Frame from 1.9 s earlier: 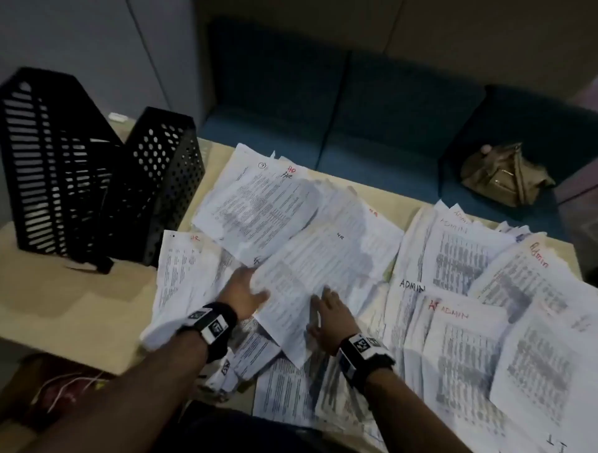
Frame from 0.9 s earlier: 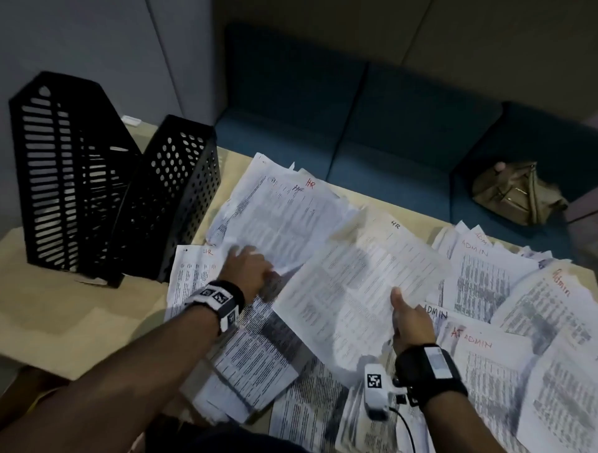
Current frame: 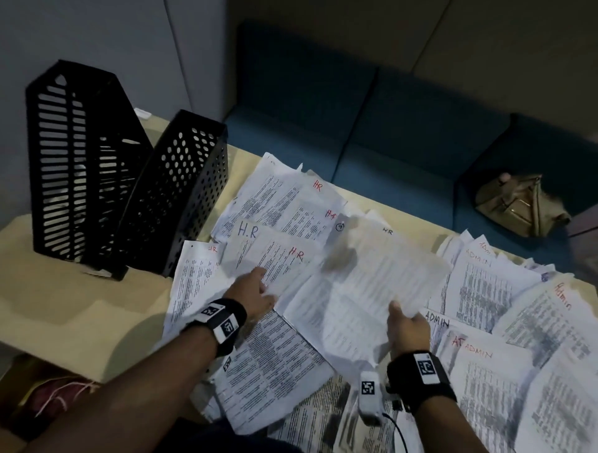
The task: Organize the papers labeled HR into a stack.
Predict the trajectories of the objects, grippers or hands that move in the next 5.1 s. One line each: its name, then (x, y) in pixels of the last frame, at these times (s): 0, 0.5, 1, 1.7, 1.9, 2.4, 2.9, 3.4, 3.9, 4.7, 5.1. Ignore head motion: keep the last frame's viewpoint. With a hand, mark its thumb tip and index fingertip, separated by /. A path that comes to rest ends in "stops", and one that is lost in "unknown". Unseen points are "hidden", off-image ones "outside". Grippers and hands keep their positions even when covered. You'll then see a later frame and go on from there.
stack of HR papers: (366, 294) (383, 292) (422, 283) (305, 317) (307, 306) (285, 322) (263, 344) (261, 351) (251, 362) (253, 365) (251, 342)
sheets with large blue H.R. label: (262, 257) (262, 257) (250, 251) (254, 261) (248, 263) (255, 239) (273, 252) (285, 260) (290, 274) (298, 296) (336, 254)
left hand: (277, 298)/(266, 269) (288, 325)/(282, 293) (241, 282)/(237, 281) (261, 278)/(266, 278) (272, 272)/(270, 264) (269, 277)/(261, 253) (242, 286)/(235, 259) (239, 289)/(242, 282) (225, 300)/(235, 285) (231, 298)/(240, 295) (218, 283)/(220, 290)
right hand: (394, 299)/(395, 318) (408, 308)/(405, 318) (454, 285)/(440, 295) (348, 306)/(344, 309) (342, 297)/(341, 292) (327, 285)/(346, 262) (330, 272)/(324, 284) (331, 291)/(324, 282) (318, 339)/(322, 343) (317, 319)/(324, 308) (368, 259)/(377, 260)

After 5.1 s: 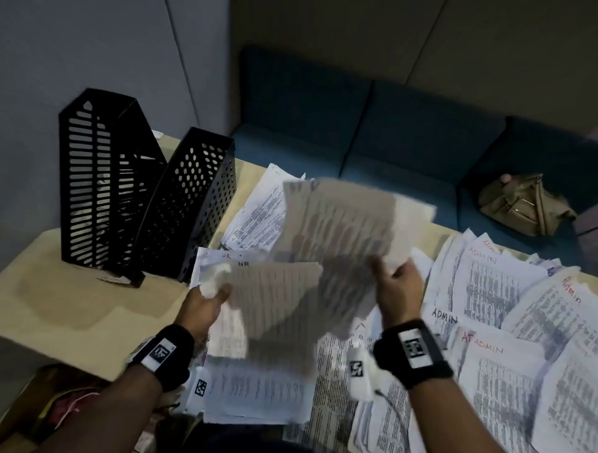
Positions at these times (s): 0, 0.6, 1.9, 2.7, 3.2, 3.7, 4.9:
stack of HR papers: (263, 341) (259, 336) (301, 320) (438, 318) (401, 320) (374, 323) (322, 357)
sheets with large blue H.R. label: (341, 252) (334, 300) (301, 320) (438, 318) (405, 320) (374, 323) hidden
pair of sheets with bold red H.R labels: (332, 378) hidden hidden (338, 366) (304, 321) (298, 256) (324, 356)
left hand: (230, 285)/(232, 292) (250, 272)/(248, 286) (276, 274)/(277, 273) (344, 330)/(337, 312) (289, 288)/(283, 276) (258, 219)/(260, 217) (309, 282)/(326, 250)
right hand: (371, 255)/(380, 256) (368, 276)/(376, 260) (332, 302)/(343, 288) (471, 333)/(473, 337) (440, 323)/(446, 324) (401, 310)/(406, 308) (364, 297)/(391, 278)

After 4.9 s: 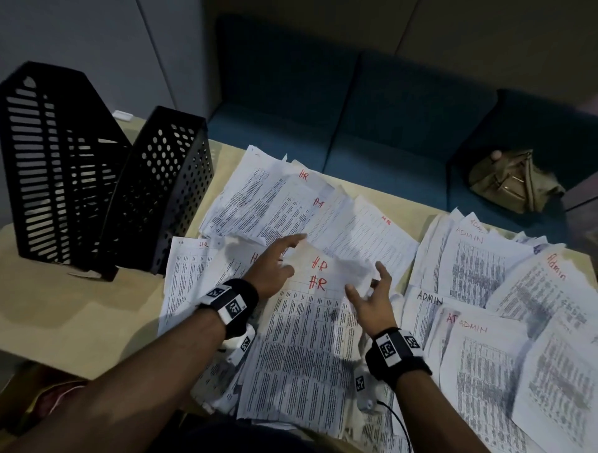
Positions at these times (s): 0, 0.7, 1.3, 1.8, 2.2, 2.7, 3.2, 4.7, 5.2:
stack of HR papers: (304, 346) (302, 354) (307, 325) (365, 305) (369, 311) (367, 308) (350, 317) (284, 339) (328, 315)
pair of sheets with bold red H.R labels: (304, 346) (302, 354) (307, 325) (365, 305) (369, 311) (367, 308) hidden hidden hidden
printed sheets with red HR label: (229, 290) (229, 290) (229, 290) (240, 327) (243, 323) (234, 326) (295, 296) (283, 340) (328, 315)
printed sheets with red H-R label: hidden hidden hidden hidden hidden (203, 288) (203, 288) (203, 288) (234, 331)
left hand: (290, 269)/(306, 236) (297, 273)/(289, 268) (271, 268)/(272, 257) (228, 321)/(207, 273) (218, 310)/(207, 282) (216, 304)/(214, 306) (256, 266)/(252, 260) (254, 270)/(243, 259) (229, 307)/(212, 295)
right hand: (347, 283)/(375, 262) (343, 272)/(344, 258) (349, 306)/(349, 298) (404, 302)/(405, 299) (411, 312)/(413, 306) (408, 309)/(411, 303) (376, 292)/(371, 287) (323, 299)/(325, 297) (366, 290)/(368, 287)

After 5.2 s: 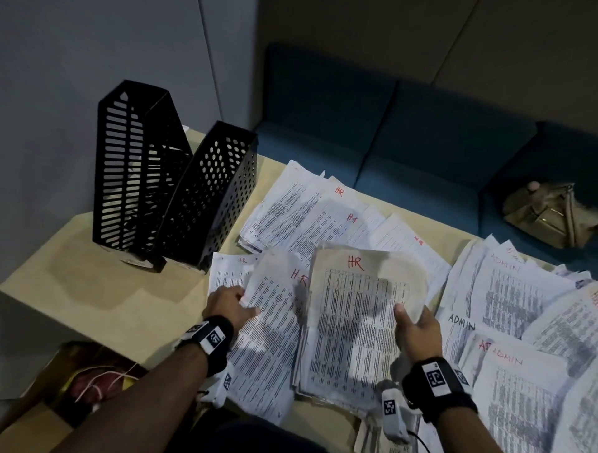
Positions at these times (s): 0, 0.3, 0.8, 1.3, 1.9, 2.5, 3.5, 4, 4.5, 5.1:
stack of HR papers: (357, 327) (357, 324) (353, 321) (360, 323) (321, 307) (304, 347) (244, 330) stops
printed sheets with red H-R label: (266, 332) (261, 326) (260, 324) (271, 266) (322, 307) (305, 345) (245, 329) stops
faintly printed sheets with small red HR label: (411, 248) (411, 248) (411, 248) (411, 248) (411, 248) (411, 248) (352, 251) (349, 258) (349, 261) (376, 224)
left hand: (262, 308)/(247, 296) (241, 298)/(231, 292) (228, 293)/(218, 297) (230, 253)/(240, 252) (297, 274)/(282, 265) (300, 272)/(309, 262) (222, 292)/(219, 272) (224, 290)/(220, 268) (223, 289)/(219, 267) (225, 289)/(225, 279)
right hand: (397, 305)/(399, 303) (395, 301)/(396, 299) (394, 299)/(394, 299) (402, 299)/(403, 295) (368, 281)/(361, 278) (341, 274)/(343, 269) (362, 286)/(383, 275) (368, 295)/(397, 290) (371, 293)/(394, 292) (421, 250)/(424, 250)

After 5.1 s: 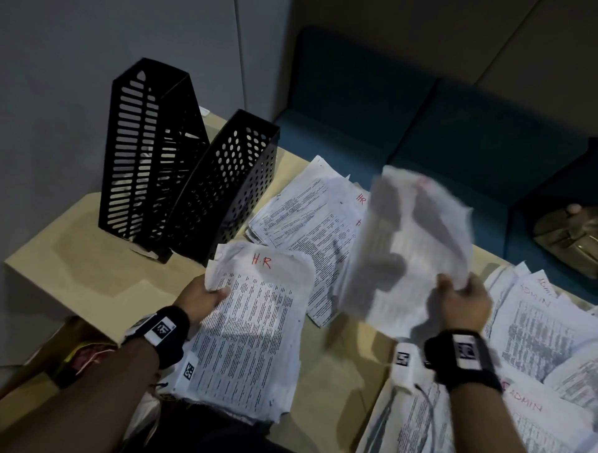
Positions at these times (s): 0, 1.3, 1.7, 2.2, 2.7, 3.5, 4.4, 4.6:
stack of HR papers: (248, 332) (261, 330) (265, 334) (272, 333) (267, 334) (278, 329) (301, 360) (304, 365)
faintly printed sheets with small red HR label: (406, 257) (257, 309) (265, 313) (272, 325) (267, 329) (273, 323) hidden hidden
densely printed sheets with red HR labels: (327, 248) (359, 265) (372, 261) (434, 239) (359, 261) (355, 288) (303, 351) (307, 360)
left hand: (229, 289)/(231, 279) (236, 284)/(231, 273) (244, 286)/(238, 276) (244, 286)/(237, 275) (238, 293)/(232, 283) (259, 278)/(254, 279) (295, 304)/(285, 289) (299, 303)/(295, 287)
right hand: (446, 275)/(449, 275) (367, 292)/(372, 291) (383, 294)/(422, 286) (470, 252)/(479, 250) (366, 282)/(400, 287) (381, 292)/(392, 310) (317, 279)/(329, 253) (305, 288)/(315, 260)

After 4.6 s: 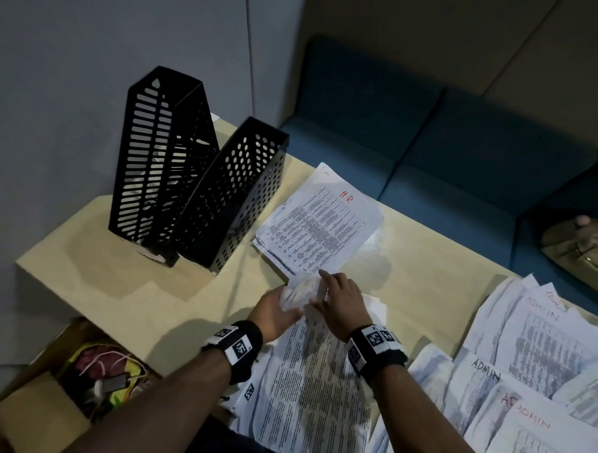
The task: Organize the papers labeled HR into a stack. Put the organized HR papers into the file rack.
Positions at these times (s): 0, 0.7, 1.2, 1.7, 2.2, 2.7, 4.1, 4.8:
stack of HR papers: (308, 374) (320, 345) (383, 330) (382, 345) (357, 355) (331, 324) (300, 365) (303, 366)
densely printed sheets with red HR labels: (313, 369) (320, 345) (383, 330) (382, 345) (357, 355) hidden hidden hidden
thick bundle with red H-R label: (318, 222) (318, 222) (303, 250) (313, 261) (339, 257) (338, 327) (309, 364) (308, 368)
left hand: (305, 310)/(300, 294) (303, 275)/(304, 267) (284, 288)/(281, 289) (276, 279)/(256, 259) (286, 262)/(280, 257) (290, 334)/(285, 307) (316, 279)/(316, 276) (298, 296)/(290, 282)
right hand: (311, 295)/(321, 267) (362, 322)/(374, 309) (432, 323)/(444, 321) (432, 338)/(446, 332) (402, 323)/(414, 322) (371, 302)/(382, 300) (353, 288)/(351, 285) (357, 299)/(377, 291)

